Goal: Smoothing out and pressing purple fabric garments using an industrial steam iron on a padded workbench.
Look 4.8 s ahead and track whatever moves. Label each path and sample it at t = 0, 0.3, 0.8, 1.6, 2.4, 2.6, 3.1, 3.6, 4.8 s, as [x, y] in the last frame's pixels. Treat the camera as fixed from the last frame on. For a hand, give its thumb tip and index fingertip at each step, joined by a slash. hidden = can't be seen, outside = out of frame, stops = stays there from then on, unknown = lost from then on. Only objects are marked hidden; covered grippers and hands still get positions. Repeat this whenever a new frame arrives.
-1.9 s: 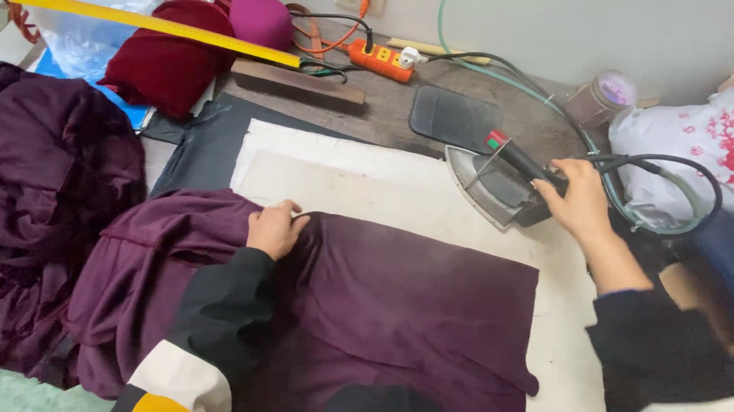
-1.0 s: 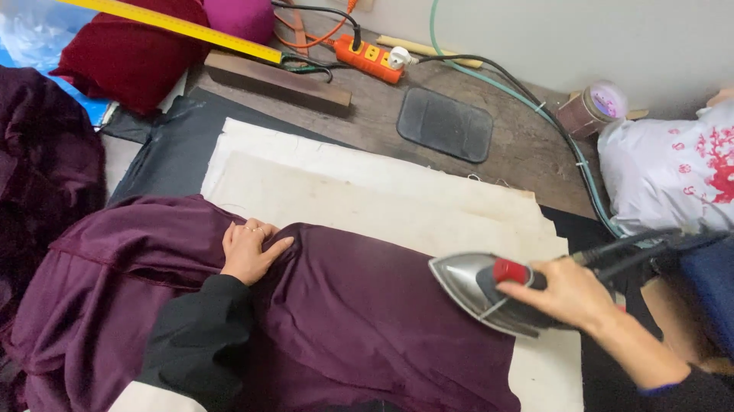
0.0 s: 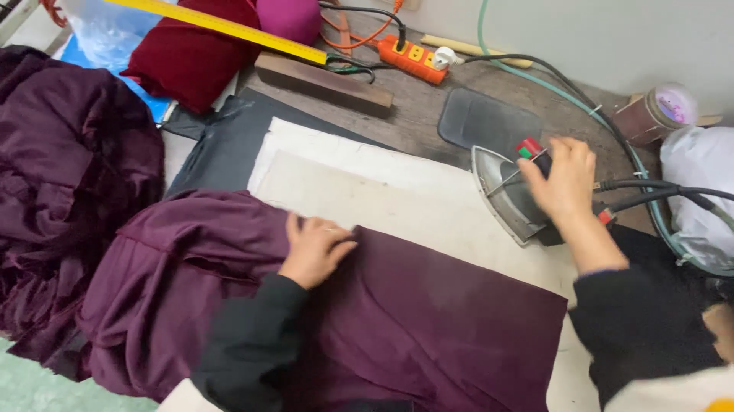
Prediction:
steam iron with black handle: [528, 195] [536, 196] [536, 196] [536, 196] [536, 196] [536, 196] [536, 196] [536, 196] [548, 299]
purple garment: [321, 315] [329, 325] [365, 359] [353, 359] [393, 366] [381, 337] [380, 320] [368, 317] [356, 318]
left hand: [355, 244]/[352, 237] [446, 294]/[444, 289] [283, 268]/[273, 260] [281, 255]/[283, 253] [189, 184]/[193, 180] [258, 190]/[252, 197] [291, 198]/[287, 198] [307, 207]/[294, 208] [430, 268]/[417, 258]
right hand: [515, 168]/[537, 151] [448, 307]/[437, 288] [593, 358]/[590, 365] [542, 394]/[566, 406] outside [601, 377]/[597, 391] [557, 334]/[552, 339] [574, 300]/[577, 291] [531, 306]/[554, 293]

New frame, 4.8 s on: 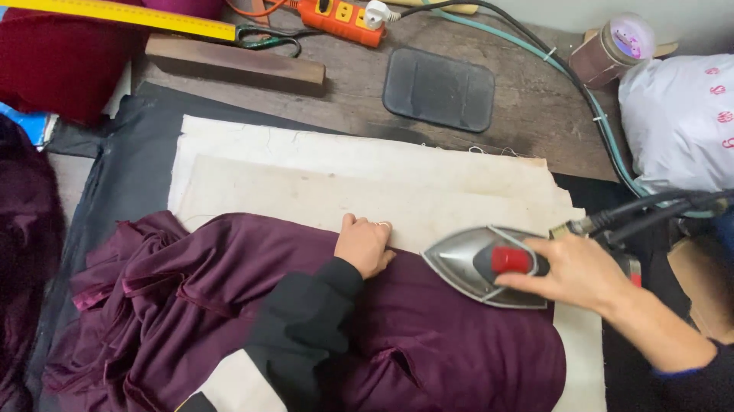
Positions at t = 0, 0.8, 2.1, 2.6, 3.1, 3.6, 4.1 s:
steam iron with black handle: [516, 269] [454, 261] [475, 173] [494, 169] stops
purple garment: [321, 320] [314, 328] [291, 328] [295, 366] [320, 372] [340, 365] [364, 370]
left hand: [393, 252]/[379, 243] [302, 238]/[292, 231] [236, 223]/[233, 223] [320, 296]/[321, 286] [152, 290]/[161, 254] [144, 294]/[160, 263] [202, 292]/[203, 279]
right hand: [499, 283]/[521, 262] [427, 272]/[458, 257] [448, 127]/[486, 162] [352, 296]/[341, 248] [421, 302]/[425, 311] [463, 294]/[461, 302] [513, 292]/[509, 300]

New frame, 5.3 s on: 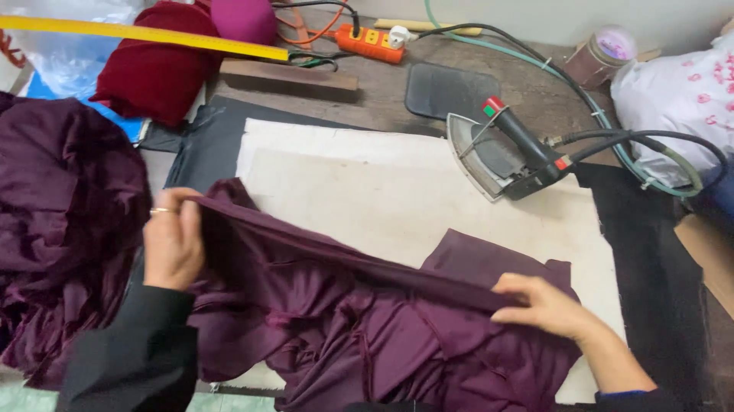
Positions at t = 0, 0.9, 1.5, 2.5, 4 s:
steam iron with black handle: [505, 151] [505, 151] [505, 151] [505, 151] [407, 224]
purple garment: [367, 320] [344, 308] [380, 297] [361, 287] [317, 294]
left hand: [189, 203]/[198, 198] [136, 190]/[134, 200] [269, 190]/[261, 187] [346, 240]/[344, 207] [304, 219]/[295, 196]
right hand: [493, 314]/[497, 304] [556, 312]/[552, 316] [485, 267]/[490, 275] [499, 164]/[505, 137] [375, 221]/[402, 220]

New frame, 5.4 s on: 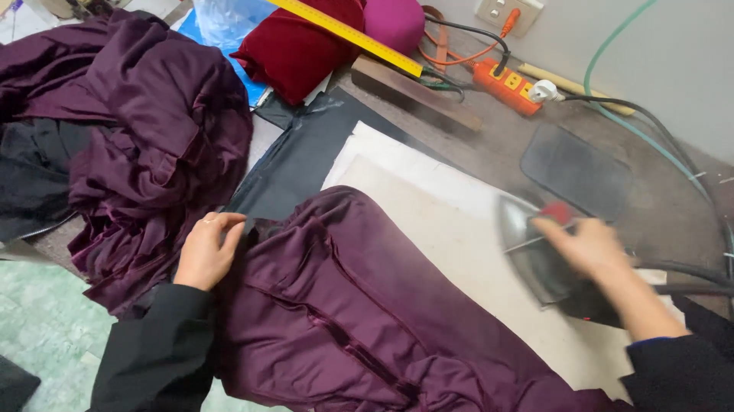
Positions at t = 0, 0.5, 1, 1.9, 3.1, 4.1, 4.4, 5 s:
steam iron with black handle: [556, 257] [613, 252] stops
purple garment: [361, 315] [375, 327] [381, 328] [383, 356] [390, 348] [404, 361] stops
left hand: [242, 225]/[245, 220] [311, 214]/[315, 206] [344, 258]/[344, 257] [332, 249]/[339, 238] [344, 240]/[349, 234] [392, 259]/[387, 241] [391, 275]/[390, 261] [384, 246]/[383, 244]
right hand: [534, 221]/[561, 248] [605, 218]/[625, 213] [501, 348]/[507, 345] [414, 293]/[417, 277] [445, 286]/[438, 273] [437, 317]/[442, 334] [443, 318]/[443, 328] [435, 326]/[432, 336]

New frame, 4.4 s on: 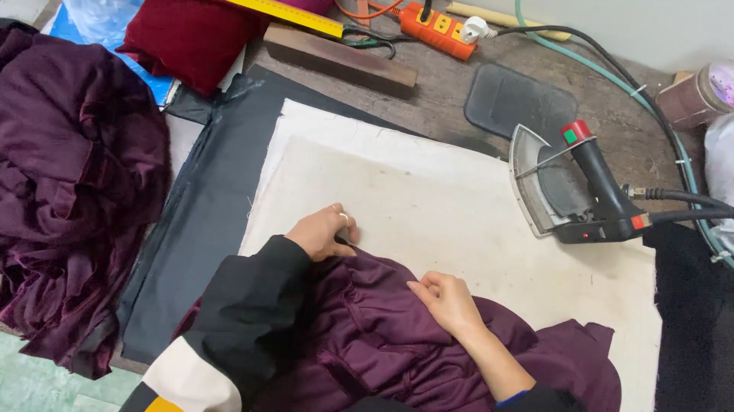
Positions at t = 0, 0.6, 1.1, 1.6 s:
purple garment: [384, 341] [384, 341] [386, 331] [389, 325]
left hand: [354, 255]/[350, 241] [340, 228]/[338, 226] [351, 234]/[349, 226] [356, 237]/[359, 228]
right hand: [414, 285]/[416, 295] [407, 296]/[407, 306] [410, 275]/[421, 274] [383, 249]/[382, 245]

